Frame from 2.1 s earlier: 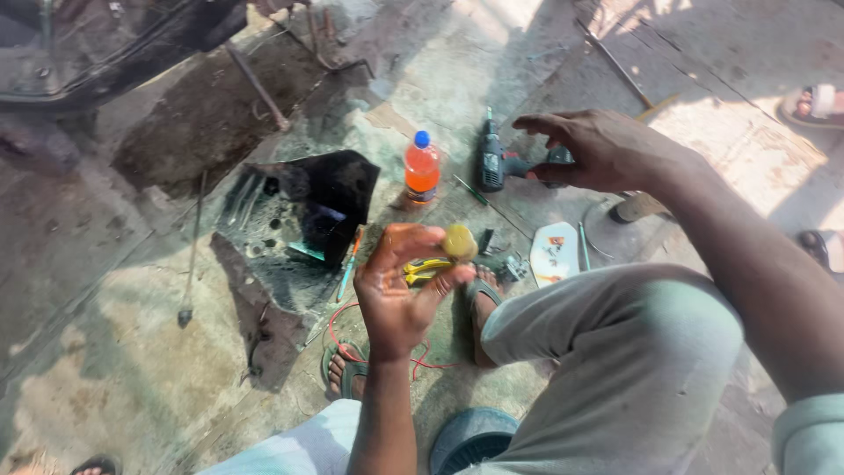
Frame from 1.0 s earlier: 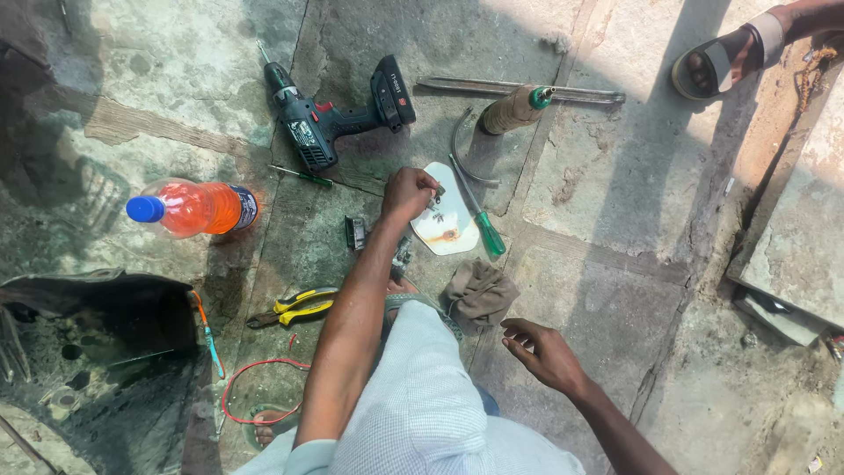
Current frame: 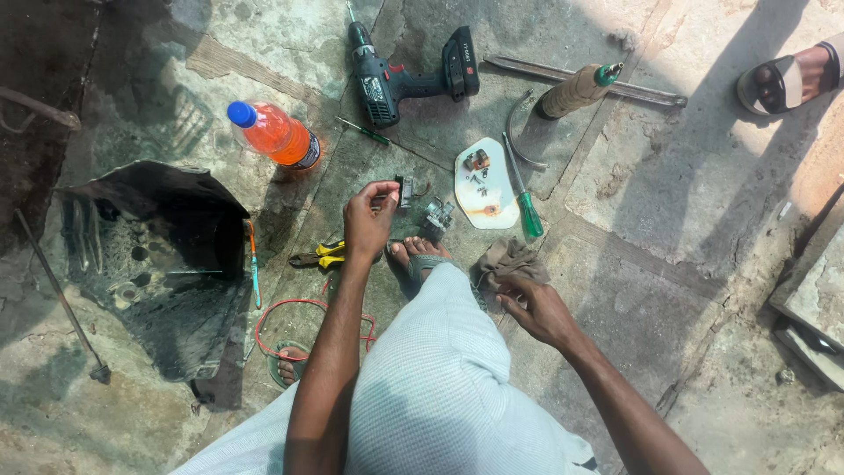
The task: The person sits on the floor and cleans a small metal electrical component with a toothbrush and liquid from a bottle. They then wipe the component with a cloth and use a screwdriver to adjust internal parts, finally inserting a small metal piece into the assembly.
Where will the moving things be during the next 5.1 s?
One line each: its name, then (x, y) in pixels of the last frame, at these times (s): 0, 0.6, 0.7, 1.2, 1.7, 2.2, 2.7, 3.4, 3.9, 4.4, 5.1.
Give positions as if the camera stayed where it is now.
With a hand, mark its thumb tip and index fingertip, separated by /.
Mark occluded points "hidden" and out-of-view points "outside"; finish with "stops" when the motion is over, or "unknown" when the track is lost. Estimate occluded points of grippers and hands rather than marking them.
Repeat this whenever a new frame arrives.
small square metal housing: (405, 191) (405, 191) (388, 220) (284, 251) (26, 349) (64, 309) (130, 296) (151, 307) (144, 289) (141, 292) (171, 280)
orange and blue toothbrush: (253, 263) (253, 263) (253, 263) (253, 263) (250, 294) (288, 268) (231, 259) (229, 257) (208, 257) (211, 281) (227, 257)
left hand: (396, 194)/(395, 185) (417, 228)/(376, 216) (411, 219)/(370, 209) (320, 243)/(287, 239) (90, 305)/(52, 319) (136, 286)/(91, 288) (179, 275)/(157, 287) (165, 328)/(172, 296) (147, 298)/(158, 271) (147, 302)/(168, 286) (170, 284)/(197, 270)
right hand: (500, 299)/(498, 283) (450, 265)/(451, 244) (445, 270)/(447, 249) (392, 266)/(388, 242) (257, 297)/(242, 285) (273, 249)/(272, 244) (238, 272)/(219, 247) (233, 250)/(230, 249) (221, 260)/(211, 255) (217, 281)/(214, 277) (228, 256)/(231, 256)

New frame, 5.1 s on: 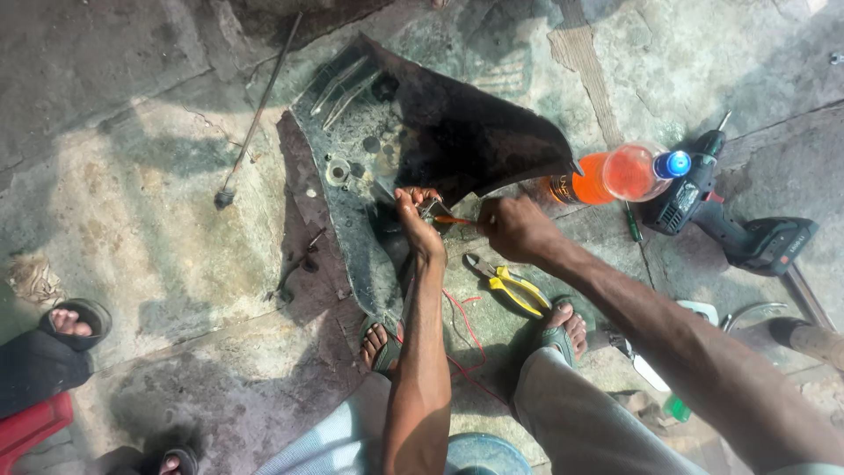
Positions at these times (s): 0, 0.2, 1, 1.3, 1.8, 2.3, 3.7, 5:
small square metal housing: (429, 208) (435, 208) (439, 214) (446, 217) (429, 217) (425, 212) (425, 206) (417, 214)
orange and blue toothbrush: (462, 220) (449, 202) (490, 194) (456, 214) (457, 222) (439, 225) (449, 232) (449, 223)
left hand: (394, 192)/(418, 199) (399, 181)/(426, 195) (410, 181)/(441, 196) (399, 189)/(428, 197) (391, 195)/(406, 191) (399, 205)/(389, 185) (402, 199)/(395, 188) (364, 199)/(386, 165)
right hand: (479, 231)/(475, 228) (467, 201)/(463, 191) (473, 222)/(476, 213) (476, 212)/(487, 205) (492, 244)/(481, 218) (458, 260)/(446, 223) (470, 244)/(460, 239) (494, 244)/(479, 223)

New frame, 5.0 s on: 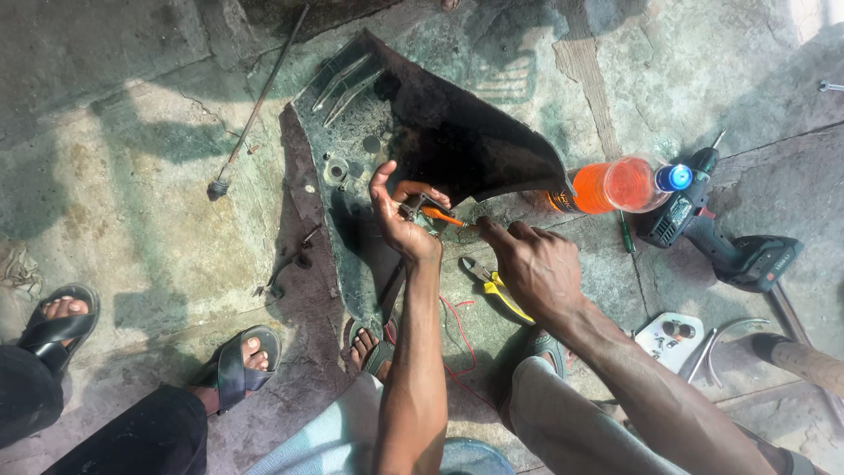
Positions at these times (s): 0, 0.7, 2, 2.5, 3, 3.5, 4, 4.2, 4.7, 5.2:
small square metal housing: (422, 211) (414, 205) (441, 223) (419, 217) (411, 215) (415, 210) (418, 211) (434, 219) (433, 222) (416, 209)
orange and blue toothbrush: (456, 222) (456, 232) (495, 223) (475, 234) (474, 278) (501, 297) (497, 280) (495, 307) (515, 250) (516, 268)
left hand: (370, 193)/(393, 161) (370, 177)/(376, 147) (421, 179)/(447, 169) (395, 176)/(410, 159) (392, 190)/(396, 172) (387, 190)/(389, 168) (386, 186)/(386, 169) (396, 190)/(399, 175) (397, 192)/(398, 179) (366, 175)/(375, 165)
right hand: (497, 246)/(482, 224) (470, 259)/(462, 232) (488, 218)/(501, 212) (488, 234)/(496, 215) (470, 258)/(472, 283) (491, 257)/(496, 241) (500, 254)/(509, 245) (488, 270)/(477, 237) (495, 238)/(484, 211) (488, 257)/(481, 230)

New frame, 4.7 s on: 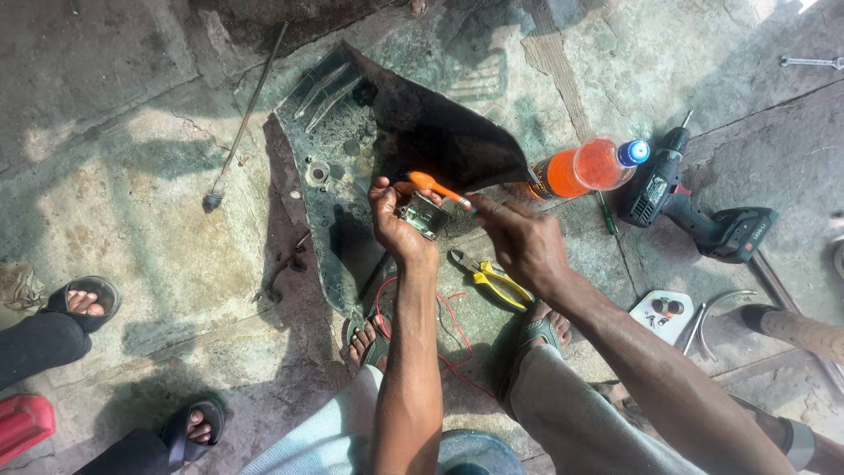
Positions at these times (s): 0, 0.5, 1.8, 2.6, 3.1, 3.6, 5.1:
small square metal housing: (422, 215) (407, 205) (384, 193) (378, 194) (380, 201) (362, 204) (394, 197)
orange and blue toothbrush: (451, 195) (461, 217) (455, 215) (455, 215) (455, 215) (440, 204) (408, 175)
left hand: (386, 189)/(386, 178) (357, 177)/(366, 167) (363, 178)/(376, 172) (350, 183)/(397, 180) (362, 191)/(373, 189) (338, 196)/(343, 193) (363, 191)/(382, 177)
right hand: (478, 223)/(465, 199) (475, 242)/(466, 219) (456, 254)/(457, 225) (546, 226)/(550, 212) (483, 256)/(488, 236) (446, 227)/(450, 229) (458, 245)/(438, 202)

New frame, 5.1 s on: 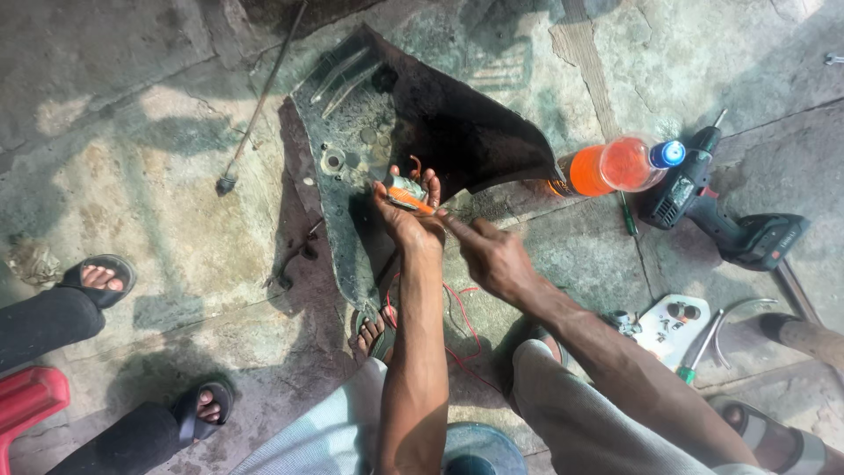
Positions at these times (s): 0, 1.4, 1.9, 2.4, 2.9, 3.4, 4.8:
small square metal housing: (407, 191) (413, 201) (419, 204) (420, 203) (401, 203) (395, 208) (386, 207)
orange and blue toothbrush: (425, 207) (458, 194) (459, 201) (466, 196) (467, 222) (448, 218) (456, 227)
left hand: (376, 185)/(396, 170) (383, 187)/(423, 160) (382, 180)/(434, 176) (385, 182)/(435, 177) (371, 187)/(400, 173) (369, 193)/(389, 176) (358, 195)/(381, 189)
right hand: (471, 245)/(453, 201) (473, 235)/(460, 202) (485, 235)/(467, 211) (499, 225)/(482, 199) (486, 246)/(472, 219) (466, 241)/(457, 219) (505, 255)/(511, 231)

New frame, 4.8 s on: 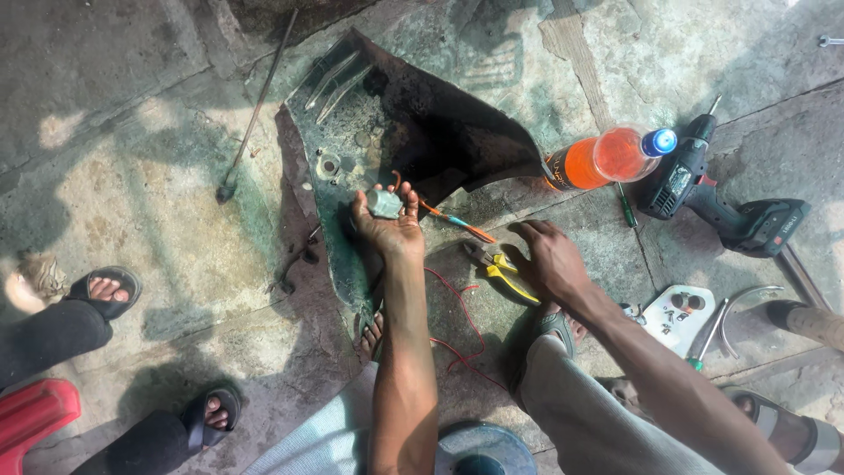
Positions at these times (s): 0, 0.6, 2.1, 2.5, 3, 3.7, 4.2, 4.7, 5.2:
small square metal housing: (384, 203) (401, 203) (408, 182) (409, 174) (411, 172) (409, 164) (415, 157) (416, 154) (414, 150)
plastic bottle of orange liquid: (608, 158) (584, 158) (506, 189) (508, 206) (533, 202) (535, 219) (522, 218) (547, 217) (525, 214)
left hand: (355, 193)/(378, 186) (370, 187)/(396, 184) (381, 171)/(409, 161) (386, 169)/(400, 155) (390, 169)/(396, 158) (387, 170)/(403, 152) (408, 159)/(410, 141) (398, 142)/(406, 143) (407, 144)/(391, 136)
right hand: (503, 248)/(509, 224) (614, 180)/(629, 155) (450, 196)/(474, 146) (476, 198)/(502, 146) (472, 191)/(497, 139) (494, 187)/(521, 138) (480, 179)/(505, 130) (454, 182)/(475, 135) (464, 182)/(484, 137)

